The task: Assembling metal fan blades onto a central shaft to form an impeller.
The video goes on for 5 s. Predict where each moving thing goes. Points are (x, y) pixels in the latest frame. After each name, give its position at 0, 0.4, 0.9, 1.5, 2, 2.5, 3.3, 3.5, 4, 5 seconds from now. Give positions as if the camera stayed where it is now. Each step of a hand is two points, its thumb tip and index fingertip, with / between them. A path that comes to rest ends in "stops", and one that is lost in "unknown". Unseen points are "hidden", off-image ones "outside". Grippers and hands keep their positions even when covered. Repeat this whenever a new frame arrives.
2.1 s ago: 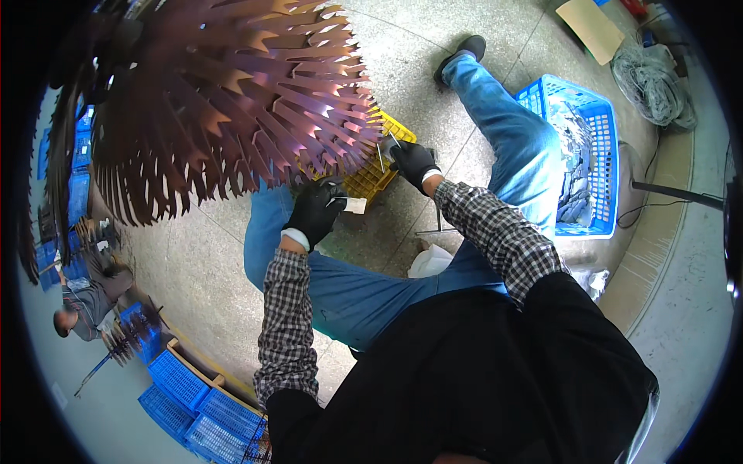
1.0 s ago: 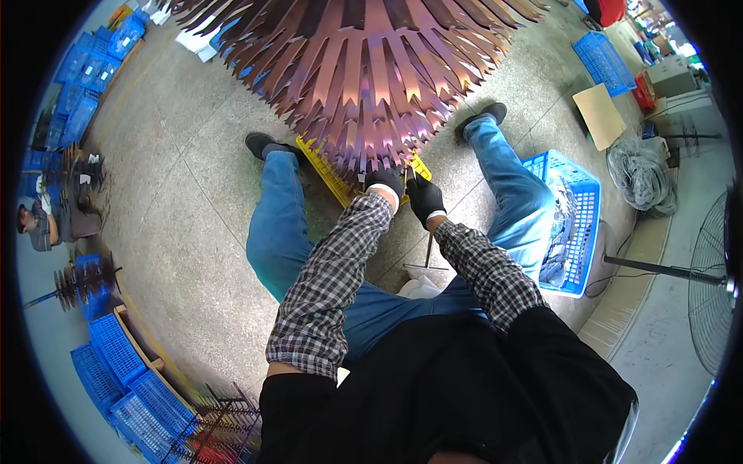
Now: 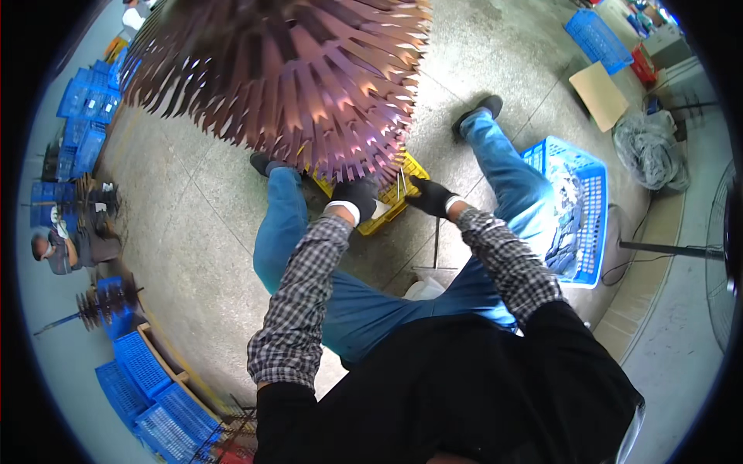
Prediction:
copper-purple tiered rack of finned discs on a shaft: (296, 75) (257, 85) (237, 92) (244, 105) (248, 100) (249, 99) (250, 95) (250, 94) (245, 87) (265, 89)
notched silver metal plate: (378, 210) (392, 203) (428, 178) (405, 171) stops
left hand: (369, 197)/(377, 181) (374, 213)/(385, 201) (375, 194)/(374, 181) (377, 191)/(378, 171) (380, 187)/(381, 167) (374, 189)/(375, 168) (375, 185)/(379, 163) (376, 185)/(379, 163) (376, 184)/(381, 162) (385, 177)/(388, 162)
right hand: (411, 197)/(410, 180) (438, 203)/(426, 200) (438, 186)/(434, 195) (408, 176)/(411, 185) stops

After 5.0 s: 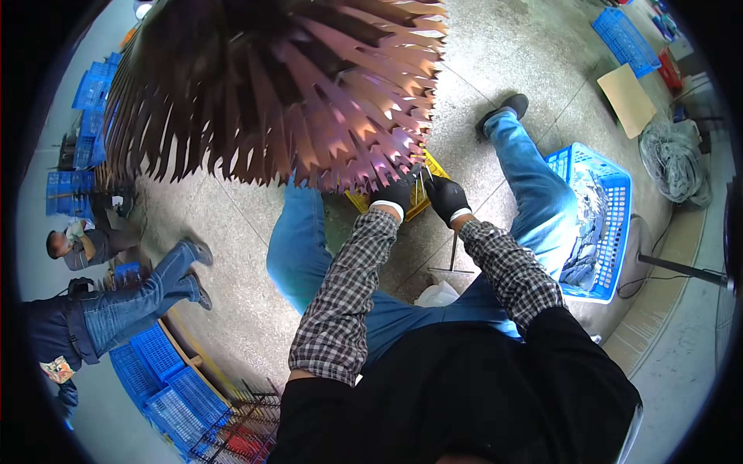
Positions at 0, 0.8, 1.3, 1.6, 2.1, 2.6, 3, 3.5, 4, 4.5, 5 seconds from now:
copper-purple tiered rack of finned discs on a shaft: (284, 87) (275, 90) (258, 85) (253, 76) (275, 95) (277, 105) (287, 110) (282, 81) (282, 81) (282, 81) (281, 97)
notched silver metal plate: hidden hidden hidden hidden hidden hidden (589, 258) (516, 199) (481, 205) (457, 252) (439, 168)
notched silver metal plate: hidden hidden hidden hidden hidden hidden hidden (515, 217) (449, 207) (463, 260) (403, 220)
left hand: (408, 178)/(412, 162) (407, 174)/(404, 162) (391, 187)/(392, 169) (402, 180)/(403, 168) (378, 184)/(380, 165) (377, 197)/(377, 184) (390, 199)/(390, 186) (502, 224)/(509, 206) (445, 235)/(453, 224) (448, 261)/(456, 252) (389, 215)/(389, 211)
right hand: (429, 183)/(433, 185) (424, 189)/(427, 179) (422, 190)/(417, 173) (430, 186)/(430, 174) (593, 237)/(597, 232) (572, 261)/(572, 266) (595, 258)/(593, 259) (546, 201)/(533, 191) (503, 206)/(490, 201) (469, 259)/(469, 255) (442, 177)/(445, 185)

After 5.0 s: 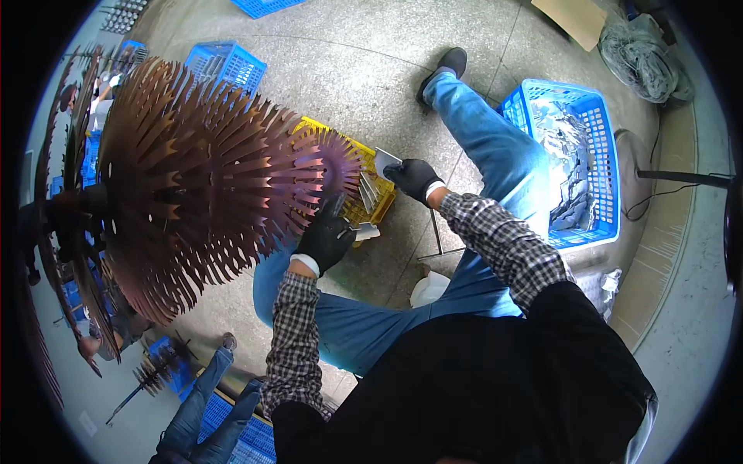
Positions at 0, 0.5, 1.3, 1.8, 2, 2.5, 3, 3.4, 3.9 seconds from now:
copper-purple tiered rack of finned discs on a shaft: (192, 186) (194, 187) (194, 185) (173, 188) (179, 182) (171, 184) stops
notched silver metal plate: (387, 164) (379, 168) (379, 170) (375, 174) (377, 174) hidden hidden hidden hidden
notched silver metal plate: (365, 232) (366, 219) (372, 211) (372, 210) (375, 208) (363, 201) (371, 205) (403, 206) (406, 208)
left hand: (349, 233)/(349, 228) (354, 212)/(351, 203) (359, 202)/(360, 172) (356, 202)/(356, 184) (361, 204)/(359, 194) (356, 204)/(361, 203) (369, 204)/(373, 201) (393, 220)/(394, 219) (395, 210)/(391, 198)
right hand: (391, 173)/(401, 178) (382, 176)/(394, 178) (382, 179)/(387, 175) (381, 181)/(381, 172) (384, 183)/(382, 173) (406, 193)/(399, 178) (404, 214)/(379, 181) (428, 211)/(418, 204) (416, 206)/(418, 202)

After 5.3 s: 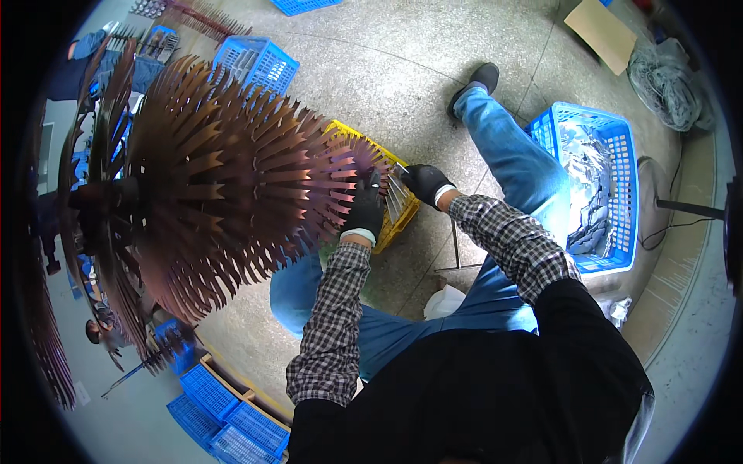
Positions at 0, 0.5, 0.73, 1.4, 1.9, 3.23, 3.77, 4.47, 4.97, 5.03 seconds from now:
copper-purple tiered rack of finned discs on a shaft: (215, 186) (218, 183) (215, 181) (203, 176) (203, 173) (221, 179) (182, 212) (187, 192) (190, 180) (190, 180)
notched silver metal plate: hidden hidden hidden hidden hidden hidden hidden hidden (593, 206) (611, 199)
left hand: (377, 197)/(377, 170) (379, 196)/(379, 170) (379, 195)/(381, 170) (378, 194)/(388, 169) (380, 195)/(387, 170) (361, 200)/(357, 180) (352, 222)/(354, 206) (362, 228)/(361, 210) (364, 240)/(365, 225) (370, 240)/(371, 225)
right hand: (405, 178)/(410, 178) (408, 178)/(413, 180) (408, 179)/(413, 178) (407, 179)/(410, 176) (405, 181)/(408, 175) (591, 166)/(592, 156) (585, 223)/(586, 233) (596, 228)/(596, 230) (605, 208)/(604, 207) (616, 212)/(617, 213)

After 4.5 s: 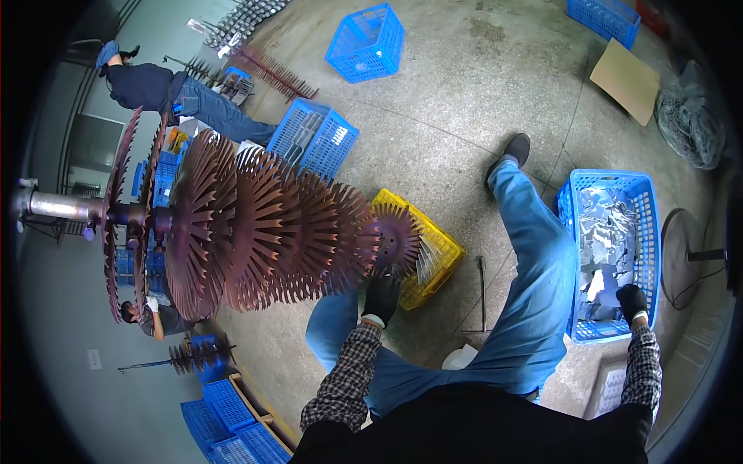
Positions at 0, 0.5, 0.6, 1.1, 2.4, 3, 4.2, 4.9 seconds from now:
copper-purple tiered rack of finned discs on a shaft: (255, 226) (260, 217) (260, 217) (260, 217) (273, 250) (275, 242) (257, 226) (264, 224)
notched silver metal plate: hidden (620, 271) (638, 263) (546, 211) (442, 227) (440, 228) stops
left hand: (399, 283)/(400, 268) (398, 293)/(401, 280) (403, 294)/(406, 282) (479, 252)/(489, 231) (416, 251)/(413, 237) (418, 250)/(414, 236) (420, 254)/(415, 240) (420, 247)/(418, 236)
right hand: (625, 294)/(625, 296) (631, 273)/(631, 271) (642, 275)/(644, 277) (580, 234)/(573, 223) (444, 232)/(448, 233) (443, 234)/(445, 234) stops

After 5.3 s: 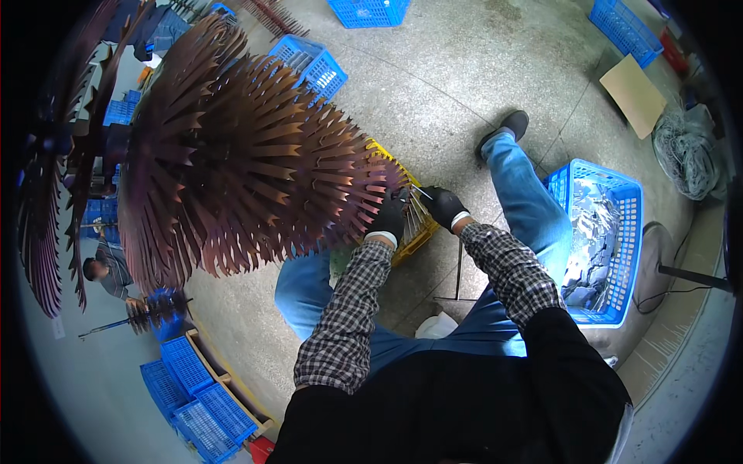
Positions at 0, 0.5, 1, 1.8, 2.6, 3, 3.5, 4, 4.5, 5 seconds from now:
copper-purple tiered rack of finned discs on a shaft: (232, 168) (225, 164) (223, 135) (214, 160) (245, 195) (291, 164) (233, 165) stops
notched silver metal plate: hidden hidden hidden hidden hidden hidden (549, 276) (596, 260) (563, 203) (451, 224)
left hand: (401, 200)/(402, 188) (397, 196)/(399, 184) (398, 215)/(393, 199) (263, 235)/(267, 204) (283, 201)/(265, 180) (264, 203)/(266, 186) (313, 258)/(320, 250) (348, 244)/(359, 241) (420, 256)/(426, 237) (425, 237)/(433, 232)
right hand: (426, 199)/(423, 193) (422, 199)/(419, 191) (442, 190)/(436, 174) (392, 137)/(381, 105) (411, 179)/(414, 133) (636, 254)/(640, 247) (557, 271)/(559, 271) (580, 270)/(582, 272) (581, 227)/(579, 210) (482, 231)/(475, 212)

